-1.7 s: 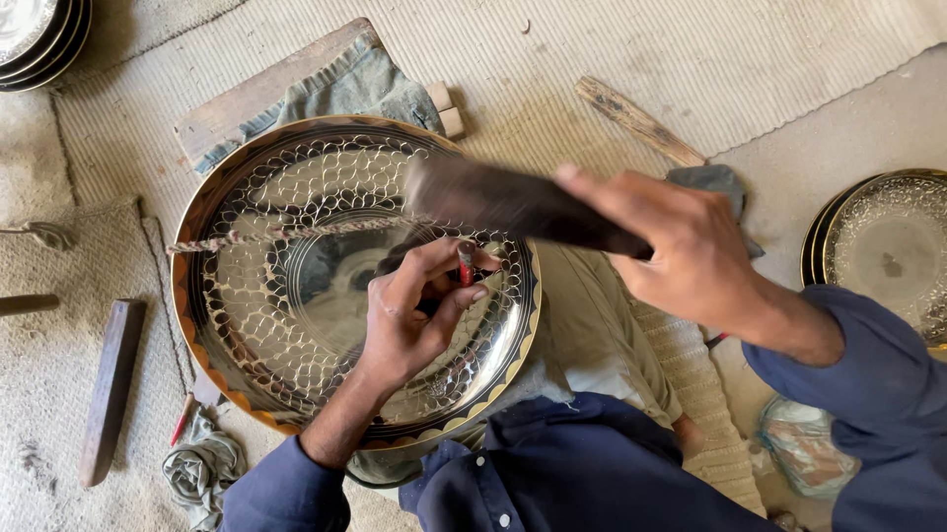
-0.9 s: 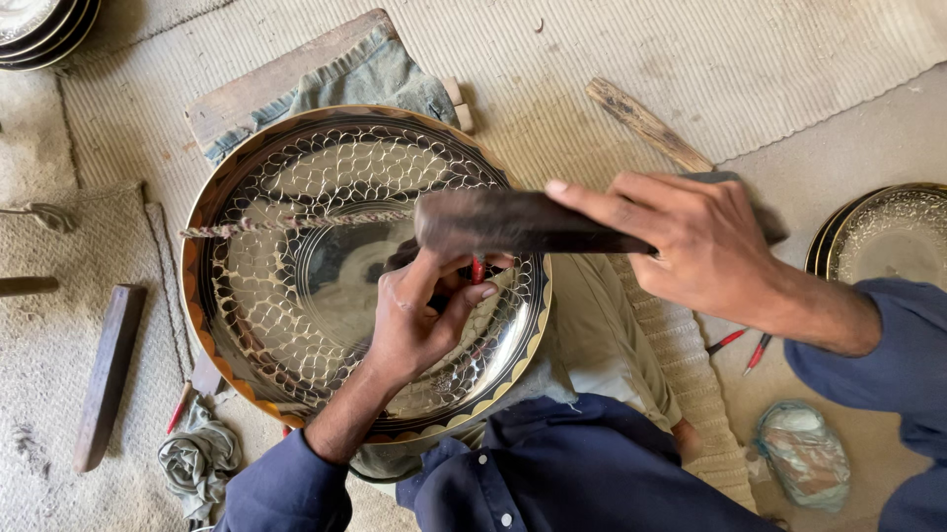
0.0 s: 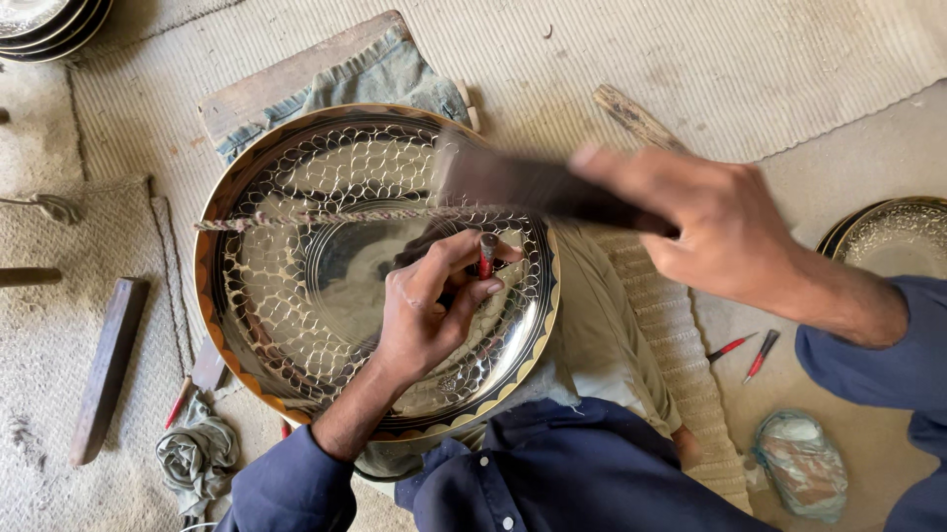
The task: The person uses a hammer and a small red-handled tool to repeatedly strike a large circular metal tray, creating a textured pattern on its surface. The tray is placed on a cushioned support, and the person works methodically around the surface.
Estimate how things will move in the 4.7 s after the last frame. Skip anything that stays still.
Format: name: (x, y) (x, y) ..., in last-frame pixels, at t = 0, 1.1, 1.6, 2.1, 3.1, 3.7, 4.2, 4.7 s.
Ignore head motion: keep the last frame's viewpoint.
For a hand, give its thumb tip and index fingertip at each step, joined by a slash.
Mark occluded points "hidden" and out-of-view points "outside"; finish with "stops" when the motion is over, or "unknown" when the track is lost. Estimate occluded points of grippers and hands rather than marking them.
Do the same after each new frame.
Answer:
dark wooden mallet bar: (570, 192) (580, 156) (592, 225) (587, 224) (735, 250) (650, 210) (539, 185) (585, 231)
small red-handled chisel: (485, 257) (490, 262) (490, 272) (483, 272) (501, 278) (485, 293) (481, 291) (488, 297)
left hand: (494, 281)/(482, 238) (493, 288)/(484, 243) (493, 293)/(495, 256) (491, 289)/(480, 262) (510, 314)/(498, 250) (506, 314)/(471, 256) (503, 313)/(468, 259) (506, 315)/(480, 269)
right hand: (627, 218)/(604, 130) (625, 229)/(607, 140) (626, 228)/(587, 168) (639, 225)/(593, 178) (640, 331)/(675, 271) (638, 303)/(651, 234) (597, 242)/(574, 142) (605, 234)/(535, 181)

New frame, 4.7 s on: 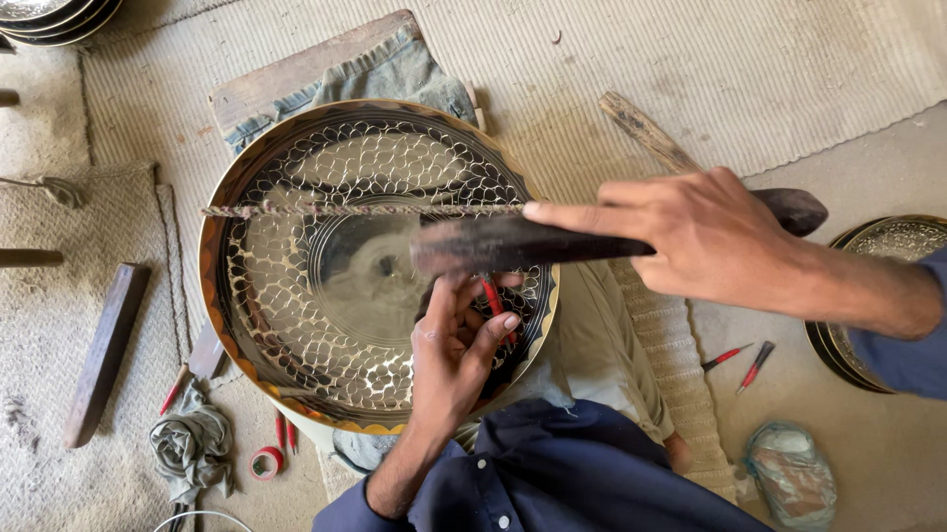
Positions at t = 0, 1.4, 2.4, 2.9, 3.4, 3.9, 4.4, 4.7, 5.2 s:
dark wooden mallet bar: (592, 236) (560, 236) (589, 245) (558, 171) (552, 190) (683, 264) (574, 144) (558, 170) (600, 193)
small red-handled chisel: (493, 299) (495, 300) (495, 307) (490, 302) (493, 301) (350, 371) (347, 382) (340, 379) (305, 343)
large round patterned metal tray: (379, 266) (379, 266) (379, 266) (379, 266) (379, 266) (379, 266) (361, 300) (363, 295) (368, 280)
left hand: (510, 317)/(486, 271) (509, 322)/(486, 267) (507, 325)/(486, 270) (503, 322)/(483, 270) (505, 321)/(485, 270) (376, 373)/(320, 353) (375, 378)/(328, 368) (362, 369)/(322, 360) (329, 350)/(288, 323)
right hand: (612, 241)/(544, 186) (627, 245)/(572, 161) (634, 246)/(562, 188) (621, 242)/(558, 161) (634, 247)/(555, 179) (598, 301)/(631, 257) (552, 259)/(586, 231) (543, 285)/(572, 260) (551, 291)/(586, 262)

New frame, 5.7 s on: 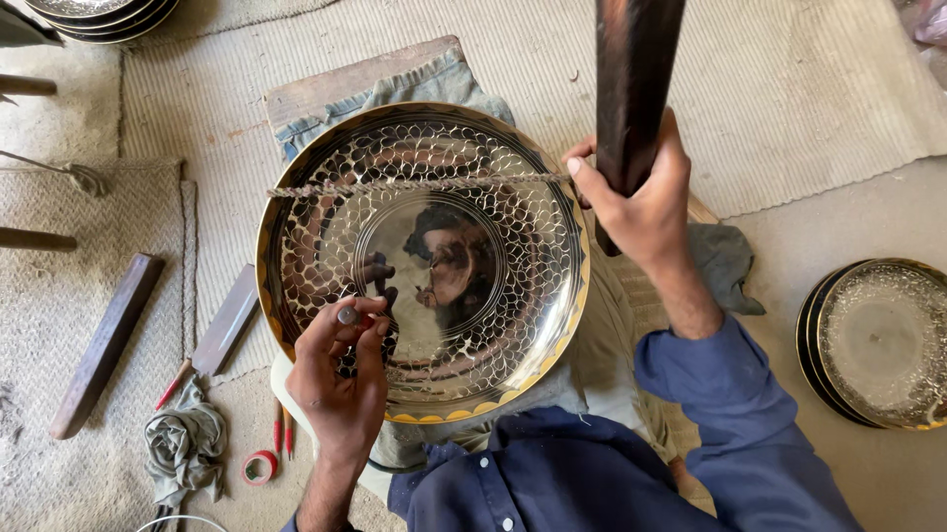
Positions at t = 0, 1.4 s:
dark wooden mallet bar: (633, 96) (659, 313)
small red-handled chisel: (357, 318) (495, 340)
left hand: (369, 324)/(346, 300) (499, 372)/(494, 313)
right hand: (575, 162)/(606, 122) (650, 386)/(654, 330)

